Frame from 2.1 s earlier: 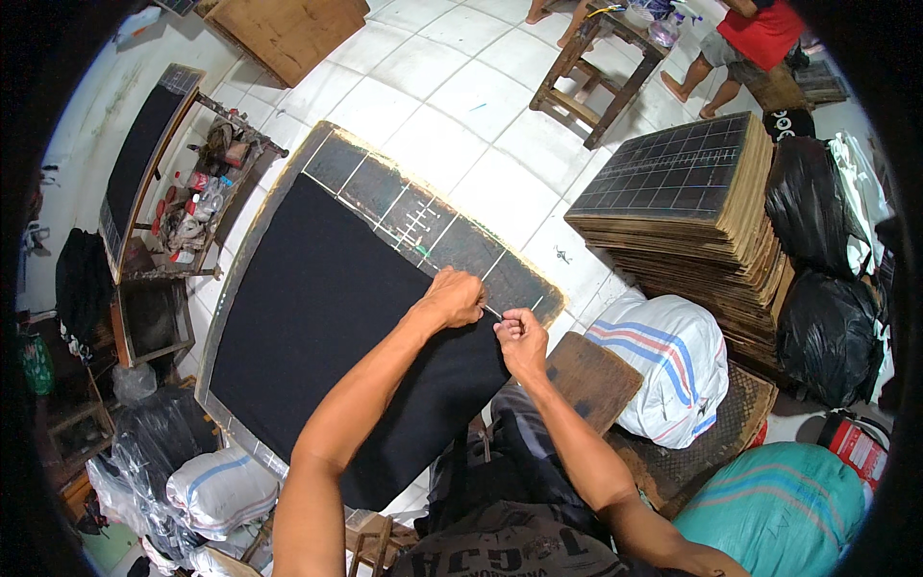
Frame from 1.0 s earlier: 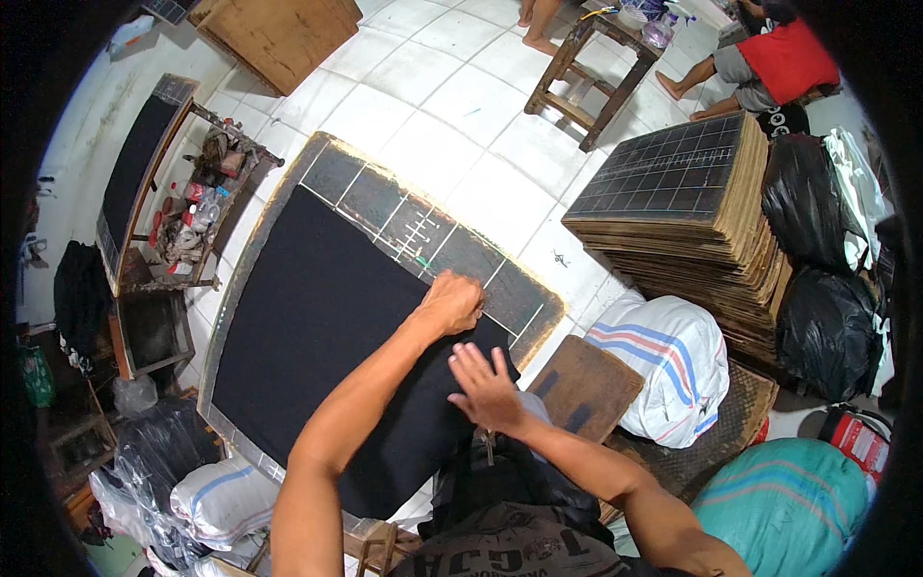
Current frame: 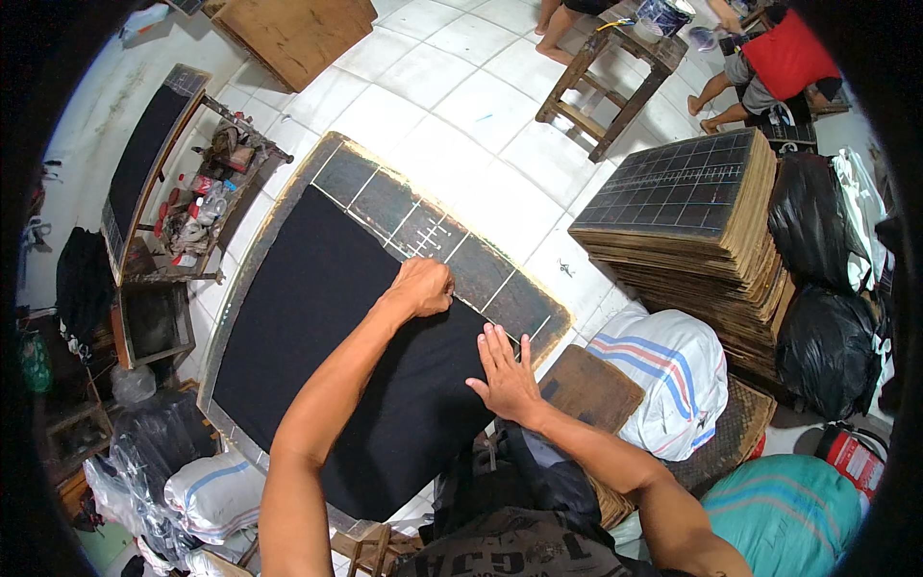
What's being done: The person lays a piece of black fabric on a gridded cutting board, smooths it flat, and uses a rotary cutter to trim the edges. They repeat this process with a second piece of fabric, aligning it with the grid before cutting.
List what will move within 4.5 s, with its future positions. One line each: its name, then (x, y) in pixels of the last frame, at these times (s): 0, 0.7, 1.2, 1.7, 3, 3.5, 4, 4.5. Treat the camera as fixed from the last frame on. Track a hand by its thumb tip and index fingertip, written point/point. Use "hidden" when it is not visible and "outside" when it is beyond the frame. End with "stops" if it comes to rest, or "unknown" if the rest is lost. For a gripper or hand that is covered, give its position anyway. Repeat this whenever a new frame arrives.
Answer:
black fabric piece: (355, 351) (353, 348) (350, 345) (349, 341) (336, 338) stops
left hand: (444, 299)/(441, 293) (431, 287)/(426, 281) (416, 275)/(412, 271) (397, 263)/(396, 258) (350, 223)/(345, 210) (256, 292)/(249, 285) (368, 243)/(373, 222) (380, 249)/(383, 235)
right hand: (469, 383)/(479, 339) (431, 382)/(424, 338) (424, 373)/(419, 326) (406, 369)/(391, 326) (381, 318)/(377, 272) (353, 316)/(343, 266) (363, 352)/(354, 310) (383, 344)/(371, 306)

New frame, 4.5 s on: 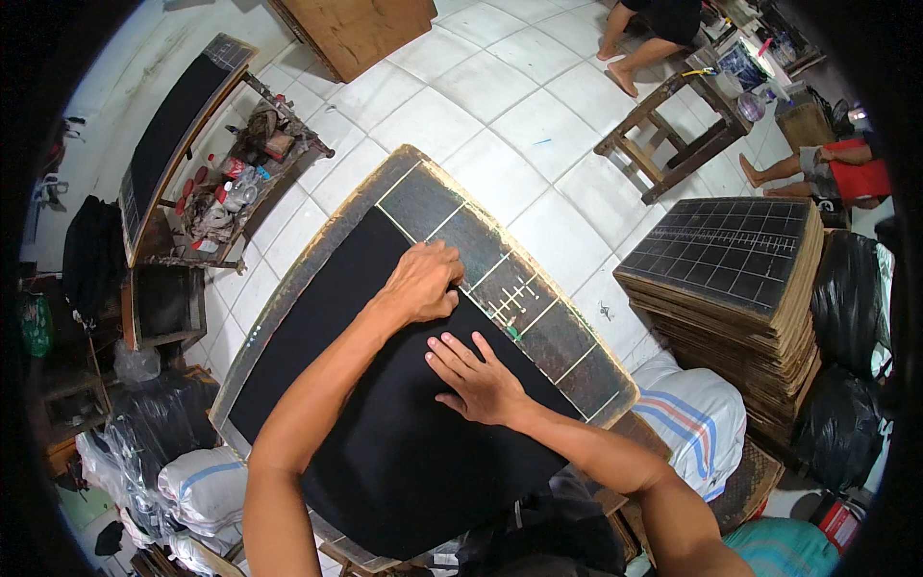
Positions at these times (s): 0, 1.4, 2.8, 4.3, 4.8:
left hand: (449, 295)/(454, 279) (435, 288)/(434, 283) (410, 254)/(409, 250) (374, 217)/(366, 210) (381, 208)/(379, 205)
right hand: (440, 399)/(431, 357) (456, 370)/(462, 318) (414, 346)/(416, 294) (431, 275)/(440, 252) (389, 226)/(393, 194)

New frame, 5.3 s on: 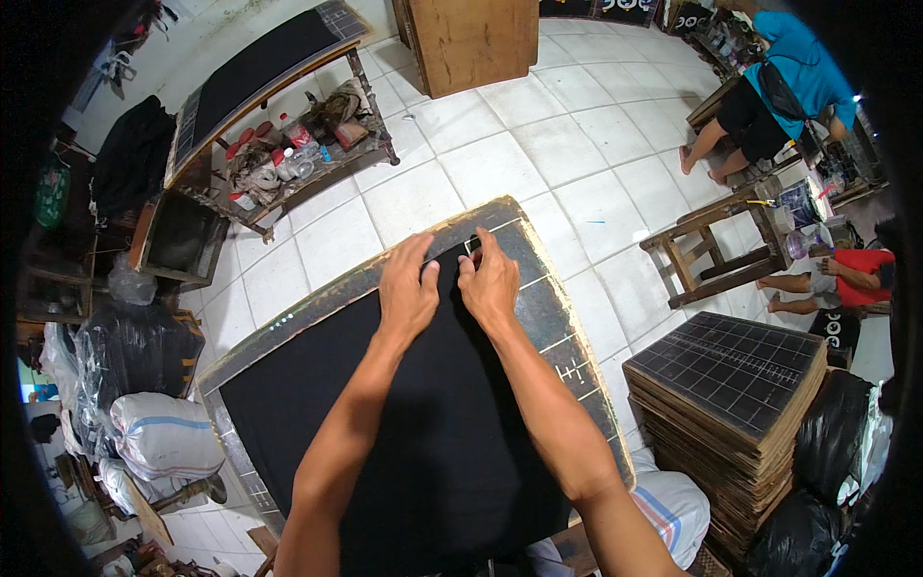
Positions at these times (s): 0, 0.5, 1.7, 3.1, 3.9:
left hand: (432, 265)/(427, 238) (462, 300)/(453, 247) (496, 328)/(470, 277) outside/(558, 570) (512, 560)/(502, 528)
right hand: (465, 260)/(480, 229) (466, 272)/(489, 239) (491, 300)/(500, 269) (467, 462)/(494, 421) (504, 492)/(541, 463)

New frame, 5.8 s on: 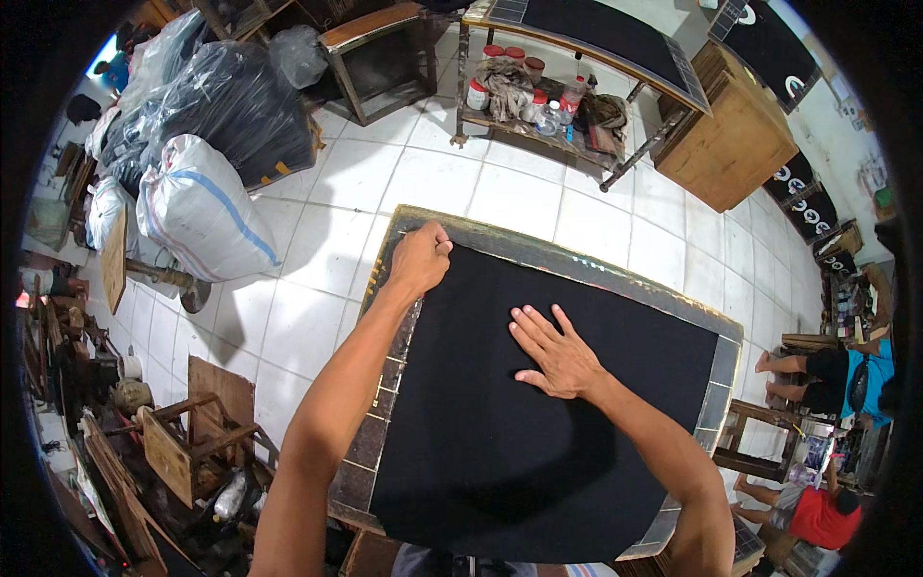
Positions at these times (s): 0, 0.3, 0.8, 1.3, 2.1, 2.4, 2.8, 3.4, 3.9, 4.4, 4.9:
left hand: (444, 247)/(439, 247) (445, 245)/(439, 240) (438, 271)/(425, 258) (447, 253)/(438, 239) (448, 256)/(433, 239) (442, 250)/(430, 237) (435, 271)/(422, 261) (434, 308)/(419, 292) (434, 318)/(419, 301) (430, 298)/(419, 283) (426, 327)/(416, 312)
right hand: (517, 377)/(514, 324) (465, 317)/(462, 268) (447, 277)/(449, 235) (478, 254)/(480, 249) (573, 359)/(589, 316) (453, 300)/(450, 253) (449, 295)/(443, 251) (445, 337)/(436, 289) (451, 311)/(452, 263) (444, 323)/(436, 279) (440, 348)/(430, 303)

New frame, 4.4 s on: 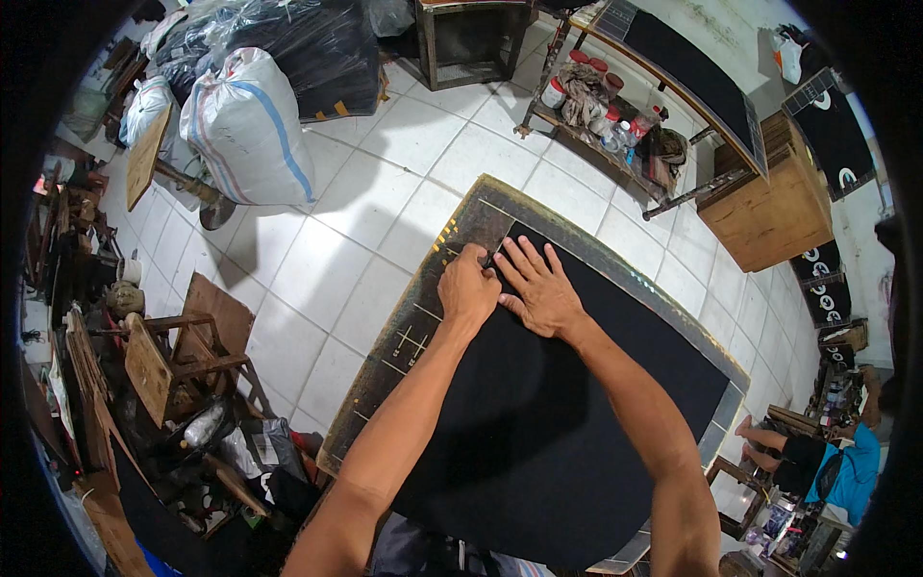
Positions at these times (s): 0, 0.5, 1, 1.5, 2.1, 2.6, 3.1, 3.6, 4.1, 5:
black fabric piece: (557, 395) (558, 399) (557, 399) (559, 400) (556, 403) (552, 406) (551, 407) (546, 408) (542, 408) (548, 415)
left hand: (488, 271)/(481, 254) (477, 298)/(470, 281) (489, 273)/(478, 253) (481, 300)/(472, 282) (469, 315)/(460, 296) (464, 333)/(451, 311) (465, 328)/(448, 308) (453, 345)/(444, 324) (467, 334)/(452, 312) (451, 354)/(440, 336)
right hand: (498, 299)/(499, 255) (487, 323)/(486, 276) (507, 297)/(513, 253) unknown

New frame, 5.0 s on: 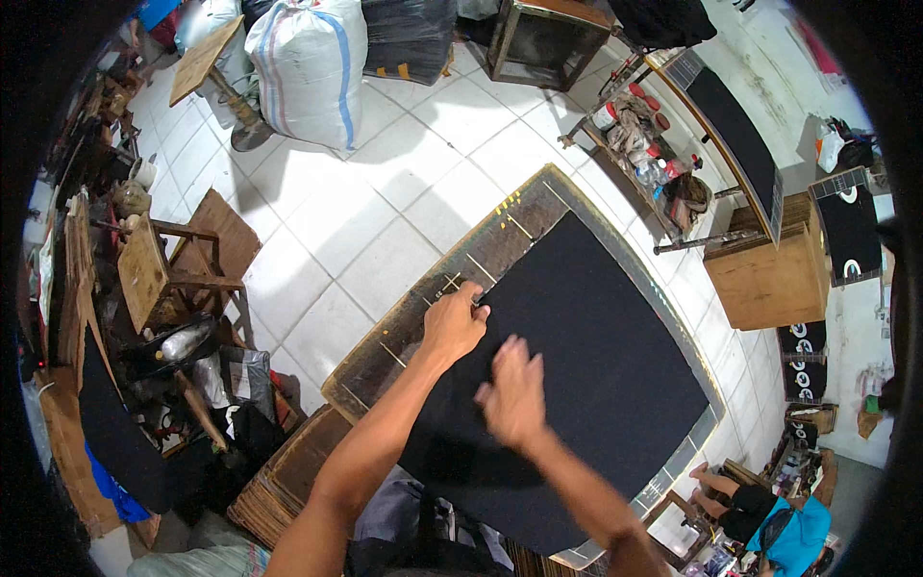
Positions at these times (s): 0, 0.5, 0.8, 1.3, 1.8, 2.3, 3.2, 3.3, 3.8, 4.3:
black fabric piece: (558, 387) (555, 386) (554, 388) (549, 388) (548, 389) (546, 392) (542, 404) stops
left hand: (483, 310)/(475, 293) (477, 316)/(472, 294) (471, 321)/(466, 301) (462, 339)/(452, 315) (454, 350)/(442, 326) (442, 359)/(431, 337) (426, 368)/(415, 348) (427, 369)/(417, 349) (418, 382)/(409, 361) (410, 388)/(402, 369)
right hand: (483, 391)/(501, 352) (477, 341)/(487, 295) unknown

